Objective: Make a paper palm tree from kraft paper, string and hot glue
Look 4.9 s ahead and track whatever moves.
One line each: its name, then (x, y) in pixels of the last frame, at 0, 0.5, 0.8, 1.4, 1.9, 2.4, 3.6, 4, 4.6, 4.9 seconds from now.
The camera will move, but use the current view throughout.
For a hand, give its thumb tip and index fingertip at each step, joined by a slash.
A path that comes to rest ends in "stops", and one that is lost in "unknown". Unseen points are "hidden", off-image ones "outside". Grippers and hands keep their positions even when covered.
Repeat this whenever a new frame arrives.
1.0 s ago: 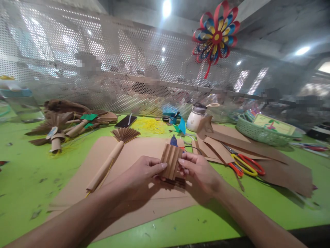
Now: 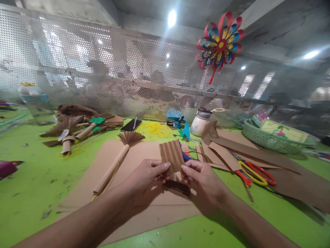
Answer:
pleated kraft paper piece: (172, 156) (171, 158) (170, 159) (173, 160) (175, 163) (172, 160) (156, 144) (157, 142) (154, 137) (153, 134)
scissors with yellow and red handles: (251, 170) (251, 170) (251, 170) (251, 170) (251, 170) (251, 170) (247, 169) (249, 172) (254, 178) (202, 177)
left hand: (173, 165)/(170, 178) (174, 168)/(171, 182) (175, 171)/(171, 185) (162, 152)/(171, 161) (171, 162)/(170, 169) (171, 162)/(172, 168) (155, 147)/(156, 147) (155, 145)/(157, 145) (152, 141)/(155, 142) (150, 139)/(153, 141)
right hand: (182, 167)/(185, 175) (183, 166)/(185, 174) (184, 164)/(185, 172) (186, 163)/(188, 172) (188, 162)/(191, 174) (192, 154)/(190, 163) (248, 171)/(239, 164) unknown

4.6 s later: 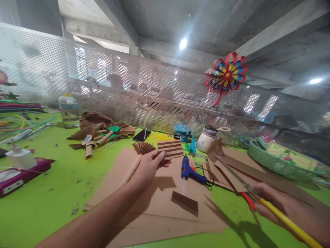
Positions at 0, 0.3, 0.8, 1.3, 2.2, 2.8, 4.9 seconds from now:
pleated kraft paper piece: (170, 149) (169, 147) (173, 150) (174, 151) (175, 153) (175, 153) (178, 165)
scissors with yellow and red handles: (262, 200) (212, 192) (199, 188) (197, 187) (199, 189) (200, 191) (198, 198)
left hand: (168, 153)/(170, 154) (167, 151)/(169, 153) (171, 155)/(174, 156) (171, 156)/(175, 157) (171, 157)/(174, 159) (172, 158)/(174, 159) (170, 168)/(173, 171)
right hand: (253, 206)/(248, 194) (203, 197)/(203, 191) (189, 191)/(190, 188) (188, 190)/(187, 184) (189, 191)/(188, 188) (190, 193)/(190, 191) (192, 199)/(185, 201)

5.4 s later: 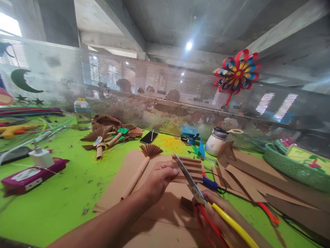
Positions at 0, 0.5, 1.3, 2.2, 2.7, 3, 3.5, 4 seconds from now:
pleated kraft paper piece: (187, 170) (187, 170) (187, 170) (189, 172) (184, 168) (172, 160) (175, 166) (183, 170)
scissors with yellow and red handles: (208, 206) (207, 206) (207, 206) (205, 204) (204, 200) (203, 198) (216, 193) (224, 203)

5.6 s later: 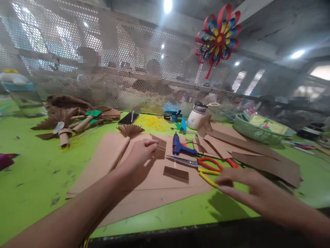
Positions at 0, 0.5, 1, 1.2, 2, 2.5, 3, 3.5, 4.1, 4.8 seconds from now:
pleated kraft paper piece: (158, 147) (155, 141) (155, 154) stops
pleated kraft paper piece: (176, 174) (175, 176) (173, 149) (168, 153) (172, 155) (169, 155) (167, 156) (167, 156) (174, 160) (173, 156)
left hand: (157, 146)/(159, 144) (156, 146)/(150, 143) (147, 145)/(145, 142) (155, 139)/(155, 141) (168, 157)/(171, 164) (169, 151)/(167, 156) (167, 148)/(163, 152) (166, 148)/(162, 152) (175, 156)/(176, 160) (171, 151)/(168, 160)
right hand: (221, 194)/(217, 193) (187, 176)/(185, 181) (180, 149)/(180, 152) (176, 150)/(175, 152) (176, 157)/(174, 150) (175, 160)/(172, 153) (174, 163)/(172, 154) (174, 165)/(171, 155) (180, 149)/(176, 154) (181, 145)/(178, 152)

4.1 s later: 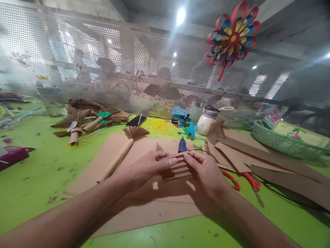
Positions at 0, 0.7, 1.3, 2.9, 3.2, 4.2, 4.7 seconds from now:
pleated kraft paper piece: (176, 167) (175, 163) (164, 143) (152, 127) stops
scissors with yellow and red handles: (225, 178) (225, 178) (207, 179) (173, 166) stops
left hand: (178, 163)/(179, 167) (174, 157)/(171, 166) (162, 142)/(166, 146) (148, 129)/(152, 139) (149, 129)/(150, 142) (149, 130)/(156, 132) (148, 129)/(155, 130)
right hand: (185, 155)/(180, 160) (185, 150)/(182, 158) (216, 188)/(201, 172) (159, 164)/(161, 158) unknown

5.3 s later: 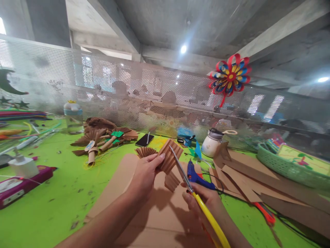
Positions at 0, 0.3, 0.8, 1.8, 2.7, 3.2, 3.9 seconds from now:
pleated kraft paper piece: (170, 156) (174, 160) (178, 161) (176, 166) (177, 169) (174, 169) (173, 168)
left hand: (168, 156)/(172, 158) (173, 160)/(178, 159) (176, 163)/(178, 165) (177, 168)/(177, 167) (176, 159)/(176, 174) (175, 159)/(176, 171) (173, 159)/(175, 170)

